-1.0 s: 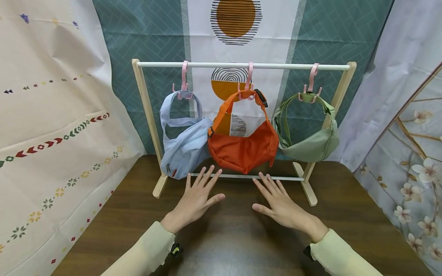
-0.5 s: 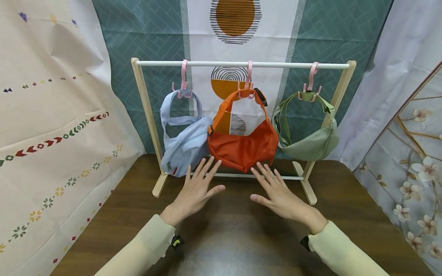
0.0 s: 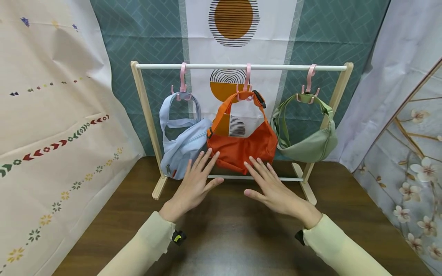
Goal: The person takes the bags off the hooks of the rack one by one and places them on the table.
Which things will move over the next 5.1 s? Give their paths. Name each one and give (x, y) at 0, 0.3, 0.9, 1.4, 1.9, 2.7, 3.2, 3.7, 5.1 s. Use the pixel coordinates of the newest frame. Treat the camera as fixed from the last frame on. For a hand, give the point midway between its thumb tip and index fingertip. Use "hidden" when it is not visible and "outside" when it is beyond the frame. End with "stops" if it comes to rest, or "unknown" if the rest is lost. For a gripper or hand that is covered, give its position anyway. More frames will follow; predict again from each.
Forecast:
left hand: (219, 166) (217, 159) (206, 141) (199, 130) (194, 110) (190, 80) (188, 67) unknown
right hand: (244, 178) (242, 172) (238, 160) (234, 153) (232, 140) (225, 127) (222, 122) (225, 120) (198, 110)

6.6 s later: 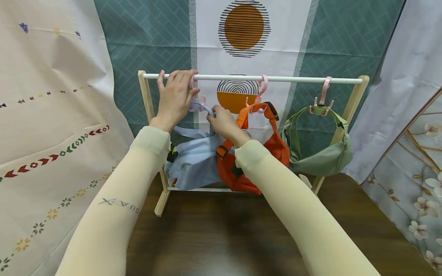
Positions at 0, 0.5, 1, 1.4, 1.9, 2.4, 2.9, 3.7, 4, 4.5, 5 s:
light blue fabric bag: (195, 161) (197, 156) (197, 166) (200, 171) (198, 175) (200, 173) (201, 172) (200, 172) (199, 173) (199, 174) (198, 179)
right hand: (206, 116) (202, 110) (202, 116) (203, 121) (201, 125) (203, 124) (206, 122) (207, 124) (207, 129) (209, 127) (210, 131)

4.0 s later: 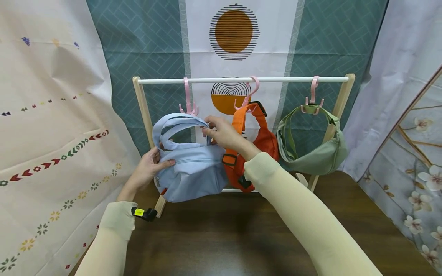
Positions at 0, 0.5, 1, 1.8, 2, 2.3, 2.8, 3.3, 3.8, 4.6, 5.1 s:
light blue fabric bag: (191, 172) (190, 173) (189, 177) (177, 180) (176, 180) (174, 183) (170, 188) (170, 190) (166, 196) (166, 201) (166, 203)
left hand: (170, 153) (171, 154) (171, 154) (157, 154) (154, 155) (151, 156) (149, 159) (148, 162) (143, 168) (145, 172) (147, 172)
right hand: (200, 130) (202, 128) (203, 132) (197, 139) (195, 145) (194, 157) (191, 172) (190, 177) (185, 181) (187, 187) (188, 187)

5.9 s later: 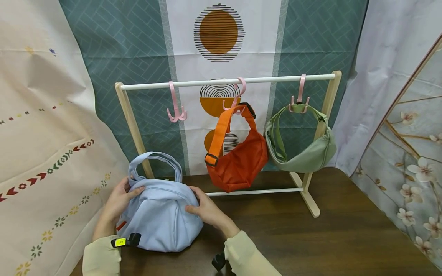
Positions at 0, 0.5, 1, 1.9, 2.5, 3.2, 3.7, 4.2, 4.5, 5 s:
light blue fabric bag: (160, 215) (162, 217) (166, 220) (170, 225) (171, 225) (171, 227) stops
left hand: (140, 183) (142, 185) (145, 190) (151, 195) (150, 198) (145, 202) (143, 208) (141, 206) (139, 189) (151, 176)
right hand: (183, 198) (184, 200) (188, 203) (191, 207) (193, 208) (193, 210) (193, 210) (193, 206) (187, 203) (179, 198)

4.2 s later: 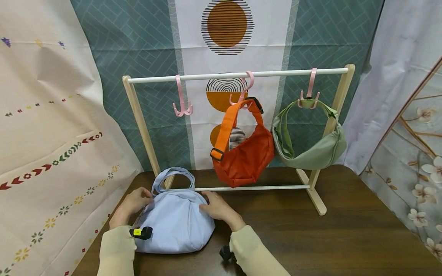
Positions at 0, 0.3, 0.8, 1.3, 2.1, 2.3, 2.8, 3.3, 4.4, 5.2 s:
left hand: (148, 199) (146, 182) (158, 169) (167, 165) (178, 164) (178, 163) (186, 165) (196, 160) (215, 133) (222, 119)
right hand: (199, 200) (192, 197) (185, 193) (211, 171) (235, 157) (244, 149) (260, 132) (266, 116) (257, 87) (248, 79)

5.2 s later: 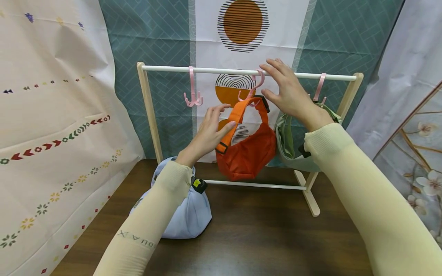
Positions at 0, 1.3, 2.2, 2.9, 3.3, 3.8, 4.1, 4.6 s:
orange shoulder bag: (247, 154) (246, 154) (245, 155) (245, 161) (242, 163) (238, 166) (237, 166) (236, 171)
left hand: (231, 114) (240, 109) (246, 91) (249, 88) (247, 90) (240, 93) (238, 94) (238, 96)
right hand: (260, 78) (250, 77) (251, 77) (252, 77) (252, 77) (265, 92) (268, 116) (252, 144)

